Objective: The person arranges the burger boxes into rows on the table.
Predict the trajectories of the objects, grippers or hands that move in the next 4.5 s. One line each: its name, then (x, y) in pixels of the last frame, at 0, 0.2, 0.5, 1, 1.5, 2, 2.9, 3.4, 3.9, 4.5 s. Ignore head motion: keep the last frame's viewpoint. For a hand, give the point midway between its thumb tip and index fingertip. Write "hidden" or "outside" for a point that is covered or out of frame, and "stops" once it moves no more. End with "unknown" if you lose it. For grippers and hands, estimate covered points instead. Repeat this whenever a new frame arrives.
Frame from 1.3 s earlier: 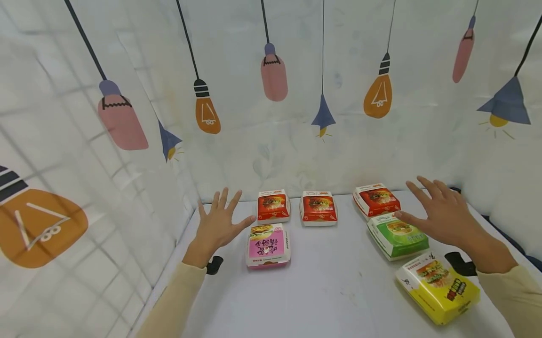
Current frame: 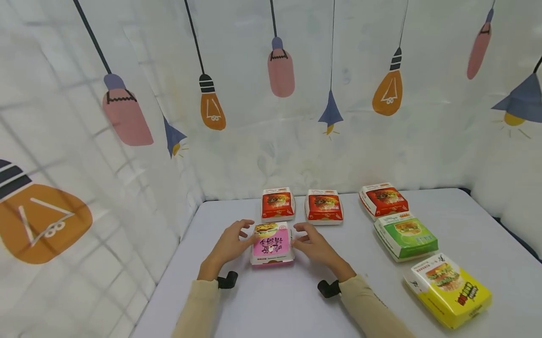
left hand: (249, 232) (250, 235) (251, 239) (253, 242) (253, 242) (252, 245) (248, 239) (249, 234) (256, 239) (252, 240)

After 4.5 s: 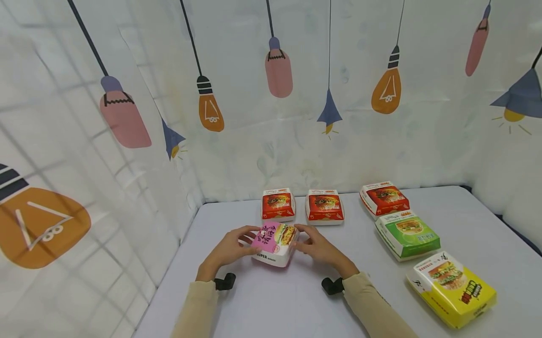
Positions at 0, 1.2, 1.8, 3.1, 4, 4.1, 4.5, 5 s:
left hand: (253, 242) (247, 234) (250, 233) (245, 226) (253, 205) stops
right hand: (284, 237) (284, 240) (281, 241) (287, 236) (277, 207) stops

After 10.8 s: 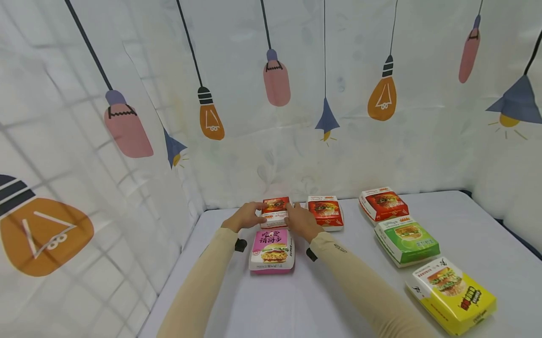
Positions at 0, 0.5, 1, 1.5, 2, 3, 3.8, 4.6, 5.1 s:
left hand: (259, 215) (258, 214) (258, 214) (267, 205) (303, 206) (313, 218) (310, 219) (312, 218) (315, 217)
right hand: (278, 217) (277, 217) (278, 216) (296, 208) (326, 210) (334, 212) (336, 214) stops

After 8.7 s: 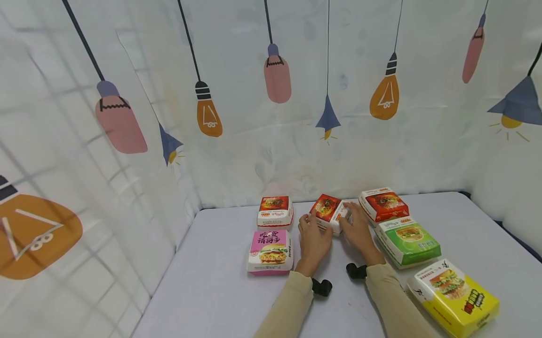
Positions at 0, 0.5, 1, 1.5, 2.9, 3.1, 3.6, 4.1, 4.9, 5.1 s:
left hand: (315, 220) (316, 220) (314, 219) (312, 220) (312, 218) (312, 218) (312, 211) (345, 216) (422, 292) (425, 298)
right hand: (337, 212) (336, 213) (337, 212) (338, 214) (338, 214) (338, 214) (344, 201) (393, 180) (448, 267) (446, 275)

